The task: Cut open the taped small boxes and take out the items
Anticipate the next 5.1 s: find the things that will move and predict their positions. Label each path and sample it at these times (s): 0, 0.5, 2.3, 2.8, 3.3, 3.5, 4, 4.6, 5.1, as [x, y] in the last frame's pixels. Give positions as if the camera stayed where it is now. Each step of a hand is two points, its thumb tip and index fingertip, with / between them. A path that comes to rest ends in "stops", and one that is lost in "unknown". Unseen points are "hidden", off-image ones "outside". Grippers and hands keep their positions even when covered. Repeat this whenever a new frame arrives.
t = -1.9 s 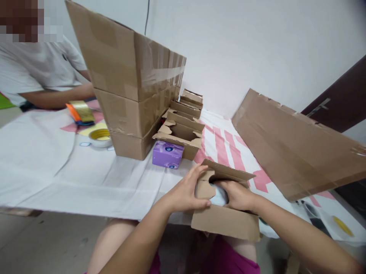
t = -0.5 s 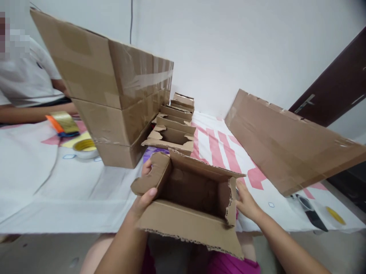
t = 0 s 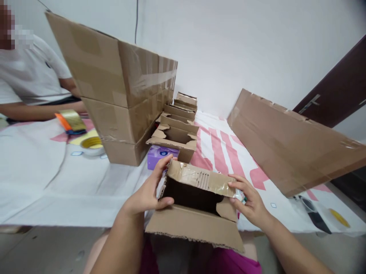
small cardboard box with handwriting: [197, 204] [194, 205] [181, 198] [183, 195] [183, 189] [175, 187] [170, 178] [173, 169] [169, 167]
pink wet wipes pack: [240, 197] [238, 198] [227, 208] [227, 208] [227, 208] [227, 208] [227, 208] [227, 208] [226, 193]
left hand: [174, 200]/[169, 155] [173, 198]/[170, 156] [156, 164]/[155, 152] [158, 161]/[156, 153] [156, 168]/[152, 148] [152, 173]/[147, 148] [147, 167]/[139, 149] [144, 158]/[129, 153] [216, 200]/[221, 190]
right hand: [232, 196]/[229, 184] [231, 198]/[228, 184] [234, 191]/[216, 174] [218, 171]/[214, 179] [225, 179]/[217, 177] [209, 202]/[212, 178] [190, 199]/[189, 191] [192, 192]/[191, 179] [237, 195]/[241, 188]

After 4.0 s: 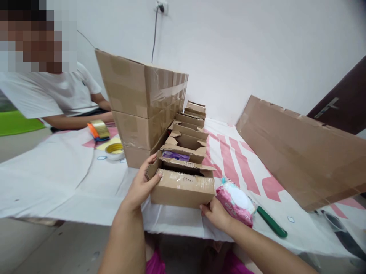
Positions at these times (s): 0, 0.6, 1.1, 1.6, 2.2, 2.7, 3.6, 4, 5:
small cardboard box with handwriting: [182, 183] [185, 174] [182, 172] stops
pink wet wipes pack: [236, 202] [236, 202] [238, 202] [239, 201] [231, 175] [242, 200] [188, 201] [189, 200] [183, 201]
left hand: [163, 171]/[156, 155] [160, 163]/[147, 158] [228, 207]/[233, 197] [231, 205]/[224, 186] [225, 194]/[216, 175] [233, 211]/[225, 207] [173, 217]/[172, 196] [174, 215]/[174, 195] [165, 212]/[168, 195]
right hand: [201, 206]/[200, 197] [203, 198]/[202, 185] [250, 205]/[254, 197] [249, 206]/[250, 199] [241, 178]/[241, 171] [256, 202]/[255, 192] [201, 208]/[202, 190] [201, 207]/[203, 190] [195, 222]/[199, 194]

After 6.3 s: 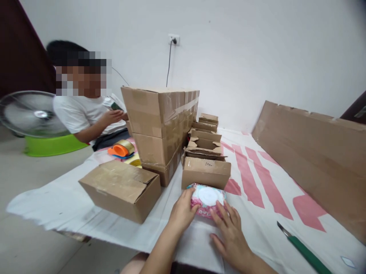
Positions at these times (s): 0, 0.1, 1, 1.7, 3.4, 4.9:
small cardboard box with handwriting: [206, 172] [206, 172] [203, 150] stops
pink wet wipes pack: [208, 199] [208, 198] [199, 170] stops
small taped cardboard box: [121, 190] [121, 190] [121, 190] [121, 190] hidden [230, 221]
right hand: [214, 233]/[209, 211] [212, 227]/[201, 209] [206, 177]/[198, 170] [203, 179]/[198, 168] unknown

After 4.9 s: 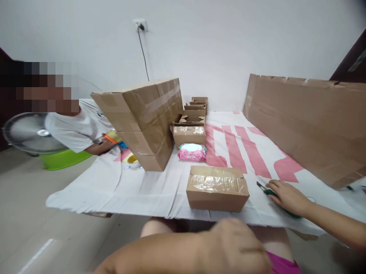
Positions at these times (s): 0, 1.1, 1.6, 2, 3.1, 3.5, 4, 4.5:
green utility knife: [271, 193] [201, 178] [213, 180] [228, 182] [257, 192] [257, 191] [258, 192] [261, 194]
right hand: [270, 194]/[265, 188] [206, 179]/[205, 175] [223, 180]/[221, 179] [236, 182]/[234, 181] [256, 193]/[253, 186] [257, 194]/[256, 186] stops

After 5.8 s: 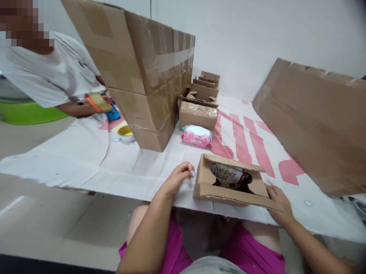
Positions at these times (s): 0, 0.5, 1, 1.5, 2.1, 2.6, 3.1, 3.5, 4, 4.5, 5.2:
small white square sticker: [308, 203] [308, 203] [308, 203] [308, 203] [307, 202] [302, 198] [233, 231] [227, 227] [130, 149] hidden hidden
left hand: [193, 175]/[191, 173] [190, 210]/[188, 207] [218, 228]/[221, 227] [221, 227]/[225, 220] [221, 225]/[224, 218] [222, 227]/[225, 220] [233, 249]/[235, 229] [221, 230]/[226, 227] [135, 146]/[127, 149] [123, 134]/[116, 130] [215, 177]/[215, 162]
right hand: [264, 193]/[261, 184] [255, 217]/[254, 221] [226, 226]/[225, 225] [306, 198]/[310, 206] [306, 200]/[309, 203] [299, 194]/[306, 199] [238, 231]/[240, 231] [231, 226]/[232, 227] [235, 217]/[235, 220] unknown

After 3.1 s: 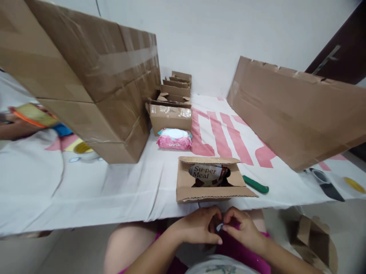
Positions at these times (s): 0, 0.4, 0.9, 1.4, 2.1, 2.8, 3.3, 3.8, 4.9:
small taped cardboard box: [210, 180] [210, 180] [210, 180] [210, 180] [211, 176] [211, 182] [205, 171] [179, 154] [183, 159]
Super Meal pouch: [209, 174] [209, 174] [209, 174] [209, 174] [209, 174] [206, 174] [211, 158] [235, 162] [229, 166]
small white square sticker: [220, 227] [211, 226] [89, 168] hidden hidden hidden hidden hidden hidden
left hand: [220, 245]/[221, 224] [207, 230]/[212, 225] [94, 164]/[85, 169] [77, 152]/[64, 150] [190, 180]/[190, 164] [190, 207]/[186, 152] [182, 192]/[171, 146] [161, 171]/[136, 138] [165, 173]/[147, 140]
right hand: [224, 226]/[226, 224] [217, 223]/[218, 224] [220, 213]/[221, 215] unknown

